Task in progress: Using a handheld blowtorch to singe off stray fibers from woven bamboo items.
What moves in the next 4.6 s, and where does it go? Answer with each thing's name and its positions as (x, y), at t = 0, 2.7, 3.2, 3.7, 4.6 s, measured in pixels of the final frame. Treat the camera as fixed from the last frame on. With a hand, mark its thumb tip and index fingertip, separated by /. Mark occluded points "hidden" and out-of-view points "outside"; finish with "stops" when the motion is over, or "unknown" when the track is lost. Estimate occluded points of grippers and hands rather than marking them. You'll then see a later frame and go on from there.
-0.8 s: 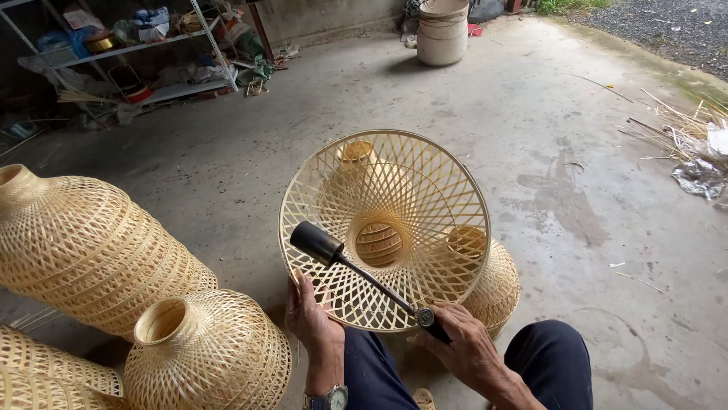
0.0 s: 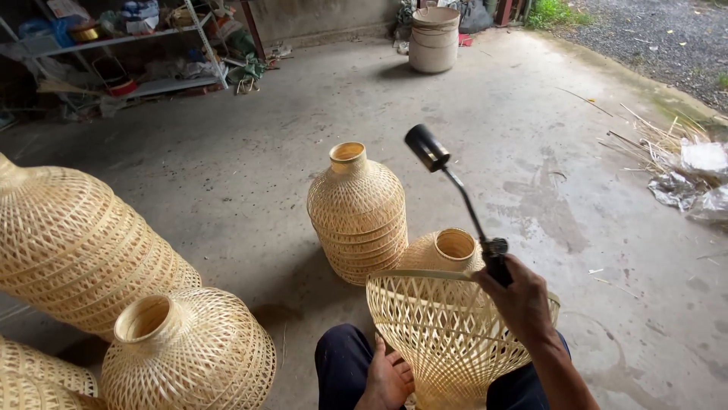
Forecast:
black handheld blowtorch: (466, 203) hidden hidden (524, 264) (482, 242)
woven bamboo lampshade: (458, 336) (171, 338) stops
left hand: (374, 334)/(399, 353) (154, 320)/(154, 327) (240, 329)/(211, 315) (349, 339)/(333, 322) (338, 329)/(319, 315)

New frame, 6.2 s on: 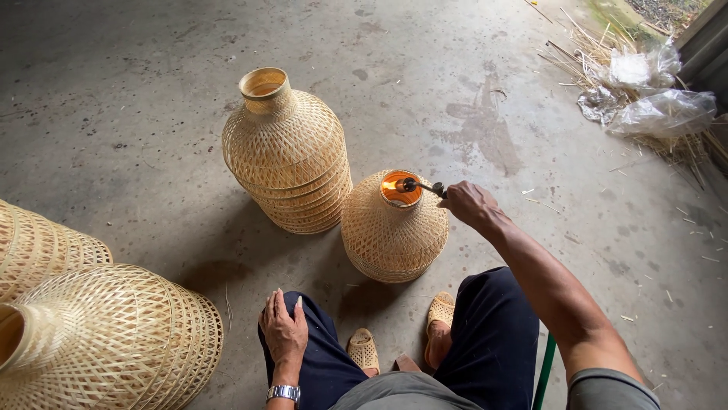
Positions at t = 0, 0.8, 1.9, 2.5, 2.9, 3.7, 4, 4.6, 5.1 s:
black handheld blowtorch: (427, 187) (429, 200) (481, 184) (489, 183) (503, 182) (381, 274) (364, 284) (365, 271) (355, 282)
woven bamboo lampshade: (396, 220) (396, 220) (413, 210) (409, 217) (420, 205) (259, 177) (244, 193) (229, 197) (223, 203)
left hand: (300, 301)/(278, 289) (302, 294)/(280, 283) (423, 216)/(413, 197) (408, 211)/(410, 207) (408, 198)/(402, 201) (196, 225)/(201, 210) (162, 237)/(181, 214) (164, 245)/(177, 222) (173, 254)/(171, 226)
right hand: (438, 207)/(454, 207) (450, 217)/(467, 227) (491, 213)/(499, 216) (497, 215)/(505, 219) (511, 216)/(516, 217) (442, 322)/(439, 306) (411, 333)/(412, 307) (409, 325)/(414, 309) (408, 332)/(406, 308)

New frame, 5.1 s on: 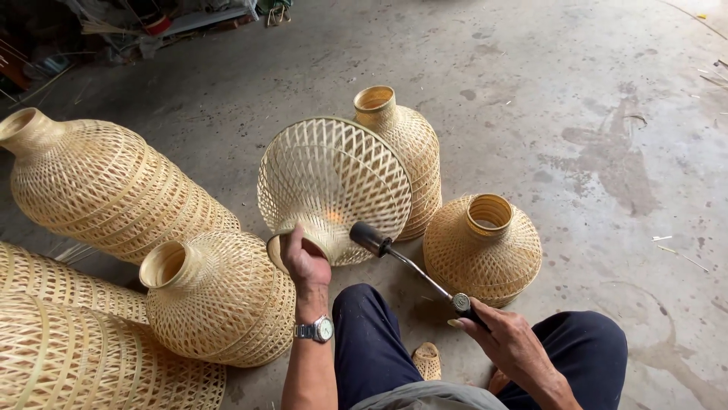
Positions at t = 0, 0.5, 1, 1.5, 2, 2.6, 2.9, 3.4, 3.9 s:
black handheld blowtorch: (421, 273) (417, 275) (414, 268) (406, 279) (406, 277) (402, 282) (401, 278) (400, 277) (408, 267)
woven bamboo lampshade: (332, 194) (315, 194) (316, 196) (317, 195) (320, 196) (310, 198) (305, 197) (296, 204) (295, 193)
left hand: (296, 224)/(295, 206) (270, 234)/(277, 221) (280, 233)/(283, 219) (284, 233)/(287, 218) (267, 241)/(273, 228) (288, 238)/(285, 220) (283, 237)/(290, 224) (265, 243)/(275, 223) (265, 241)/(269, 225)
right hand: (460, 324)/(462, 305) (458, 323)/(458, 300) (450, 322)/(455, 308) (448, 327)/(450, 302) (449, 326)/(452, 302) (446, 329)/(445, 303) (446, 326)/(449, 307) (445, 325)/(444, 306) (445, 319)/(450, 307)

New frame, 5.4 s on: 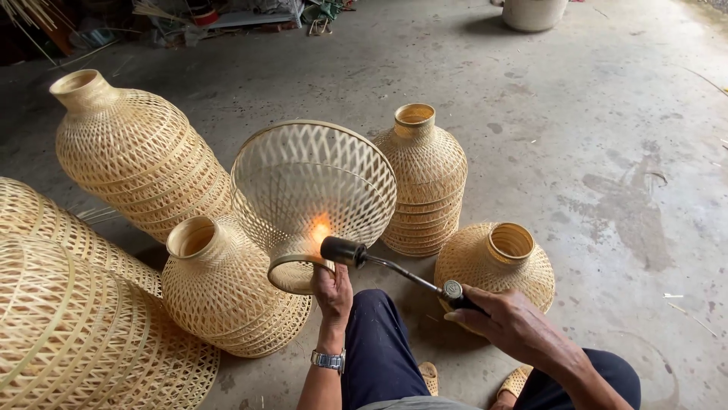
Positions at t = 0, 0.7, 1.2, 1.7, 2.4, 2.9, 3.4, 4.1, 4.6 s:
black handheld blowtorch: (404, 273) (424, 243) (439, 212) (450, 198) (452, 182) (455, 196) (502, 219) (469, 256) (462, 261)
woven bamboo lampshade: (312, 203) (304, 184) (299, 183) (299, 187) (306, 191) (302, 186) (335, 179) (334, 183) (327, 178)
left hand: (342, 259)/(340, 259) (330, 266)/(330, 265) (323, 267)/(325, 266) (317, 273)/(321, 269) (319, 277)/(322, 270) (316, 273)/(319, 270) (321, 253)/(308, 233) (293, 224)/(290, 213) (273, 220)/(276, 211)
right hand: (457, 312)/(459, 306) (476, 295)/(480, 288) (490, 272)/(486, 257) (503, 252)/(505, 248) (503, 227)/(503, 221) (509, 255)/(504, 246) (561, 287)/(557, 272) (509, 305)/(516, 301) (503, 313)/(507, 308)

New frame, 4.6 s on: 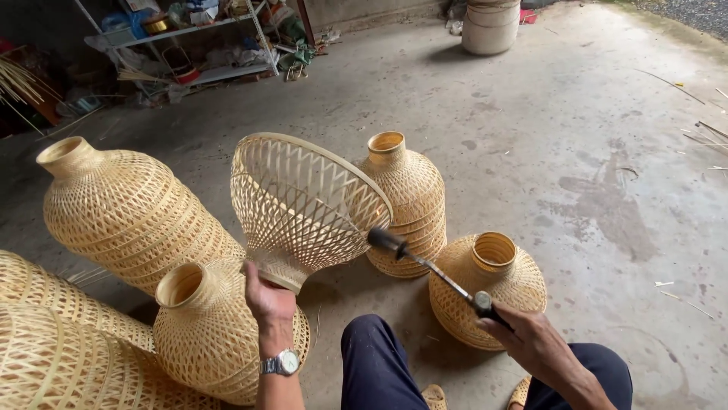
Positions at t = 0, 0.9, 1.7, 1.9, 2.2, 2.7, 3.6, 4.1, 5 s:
black handheld blowtorch: (440, 273) (446, 272) (440, 270) (435, 278) (437, 277) (425, 276) (433, 263) (429, 237) (430, 243)
woven bamboo lampshade: (304, 210) (303, 213) (304, 210) (306, 210) (304, 217) (308, 214) (298, 213) (303, 212) (287, 213)
left hand: (254, 256)/(258, 247) (247, 261)/(250, 254) (248, 259)/(250, 253) (265, 261)/(257, 249) (254, 262)/(254, 253) (271, 261)/(266, 253) (263, 259)/(264, 251) (263, 261)/(266, 255) (261, 263)/(269, 271)
right hand: (484, 320)/(489, 315) (485, 319)/(491, 320) (479, 326)/(479, 321) (475, 331)/(488, 331) (477, 328)/(491, 330) (460, 324)/(470, 322) (468, 314)/(477, 312) (461, 287)/(468, 286) (460, 295)/(465, 288)

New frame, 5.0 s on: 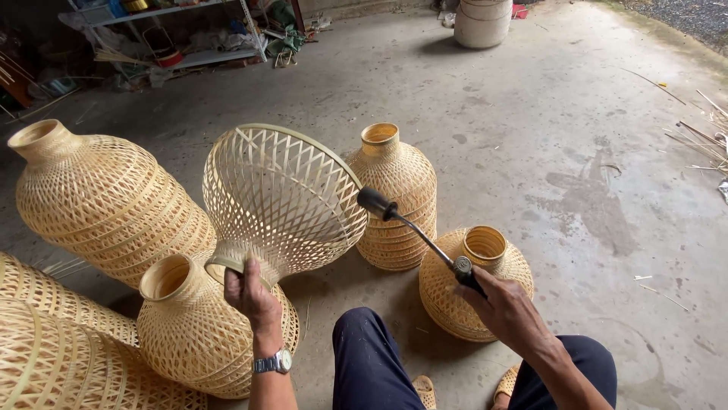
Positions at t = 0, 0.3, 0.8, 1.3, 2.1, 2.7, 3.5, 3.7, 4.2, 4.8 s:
black handheld blowtorch: (427, 239) (434, 253) (414, 272) (410, 269) (411, 265) (408, 262) (411, 239) (406, 238) (401, 237) (393, 272)
woven bamboo lampshade: (279, 206) (276, 204) (274, 212) (278, 201) (280, 207) (274, 209) (277, 216) (271, 213) (264, 202) (265, 210)
left hand: (250, 258)/(259, 267) (236, 260)/(246, 275) (237, 263)/(236, 264) (237, 254)/(241, 246) (240, 260)/(237, 253) (238, 259)/(237, 255) (238, 259)/(240, 260) (235, 262)/(233, 257) (226, 262)/(245, 276) (217, 255)/(222, 248)
right hand: (457, 292)/(462, 285) (463, 307)/(470, 300) (456, 321)/(457, 308) (439, 325)/(441, 310) (445, 311)/(453, 309) (443, 314)/(442, 298) (443, 286)/(450, 283) (444, 282)/(455, 279) (437, 288)/(446, 281) (424, 325)/(428, 312)

